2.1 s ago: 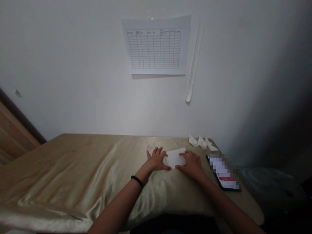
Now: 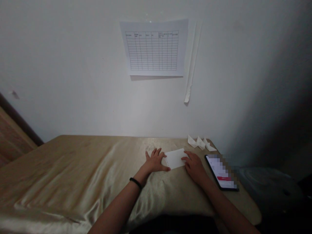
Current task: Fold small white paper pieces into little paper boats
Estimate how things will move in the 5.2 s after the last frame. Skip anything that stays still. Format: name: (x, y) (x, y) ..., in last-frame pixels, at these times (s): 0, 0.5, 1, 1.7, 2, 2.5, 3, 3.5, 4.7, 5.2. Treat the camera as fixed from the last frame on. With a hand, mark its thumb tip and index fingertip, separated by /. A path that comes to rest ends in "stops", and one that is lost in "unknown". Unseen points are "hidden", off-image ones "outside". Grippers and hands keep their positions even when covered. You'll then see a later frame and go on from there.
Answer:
left hand: (170, 172)/(166, 157) (170, 172)/(166, 157) (170, 172)/(166, 157) (171, 171)/(166, 157) (171, 171)/(166, 157) (175, 169)/(166, 155) (175, 169)/(166, 155) (175, 169)/(172, 156) (171, 160)/(170, 160) (173, 162)/(171, 159)
right hand: (188, 164)/(181, 160) (178, 168)/(178, 170) (193, 162)/(193, 166) (178, 170)/(175, 167) (182, 165)/(182, 166) (181, 168)/(179, 167) (193, 159)/(194, 163) (191, 160)/(189, 157) (183, 166)/(181, 162) (187, 160)/(186, 162)

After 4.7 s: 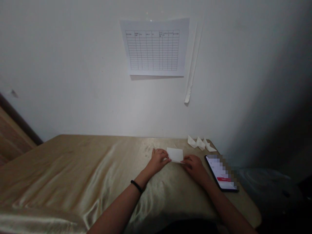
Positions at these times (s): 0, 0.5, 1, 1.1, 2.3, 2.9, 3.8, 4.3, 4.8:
right hand: (183, 166)/(181, 163) (187, 160)/(186, 162) (185, 161)/(183, 161) stops

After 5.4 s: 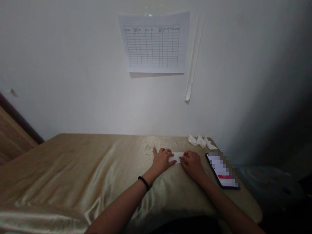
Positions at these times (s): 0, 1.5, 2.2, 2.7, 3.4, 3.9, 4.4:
left hand: (176, 162)/(174, 156) (171, 165)/(173, 156) (176, 164)/(173, 156) (171, 164)/(172, 156) (169, 164)/(172, 156) (177, 163)/(172, 156) (175, 164)/(172, 156)
right hand: (182, 160)/(180, 158) (188, 162)/(181, 155) (179, 163)/(181, 153) (185, 163)/(182, 154) (190, 163)/(182, 155) (179, 162)/(182, 154) (181, 163)/(181, 154)

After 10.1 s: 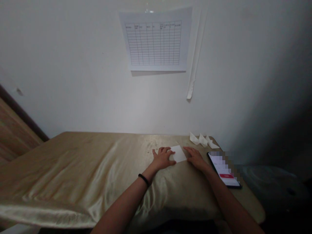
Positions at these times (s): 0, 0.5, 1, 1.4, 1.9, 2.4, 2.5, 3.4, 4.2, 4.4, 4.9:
left hand: (176, 163)/(175, 153) (173, 162)/(175, 151) (175, 159)/(174, 155) (176, 159)/(173, 156) (174, 155)/(173, 156) (175, 156)/(172, 151) (175, 155)/(172, 150) (168, 153)/(170, 150) (173, 161)/(173, 154) stops
right hand: (190, 160)/(184, 148) (188, 161)/(182, 152) (185, 162)/(182, 153) (184, 157)/(184, 151) (183, 159)/(183, 153) (183, 159)/(181, 155) (183, 159)/(181, 155) (183, 160)/(182, 158) (183, 164)/(182, 155) (183, 164)/(181, 156) (184, 162)/(181, 156)

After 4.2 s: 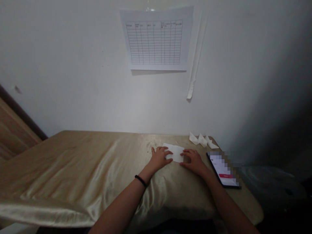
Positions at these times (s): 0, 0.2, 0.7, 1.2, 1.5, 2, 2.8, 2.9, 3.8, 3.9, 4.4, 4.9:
right hand: (182, 164)/(181, 155) (182, 164)/(181, 155) (183, 162)/(180, 156) (184, 156)/(182, 154) (181, 155)/(181, 149) (180, 155)/(182, 150) (180, 155)/(182, 153) (180, 155)/(182, 153) (179, 154)/(183, 153) (179, 154)/(183, 153) (179, 154)/(183, 152) (184, 155)/(182, 152)

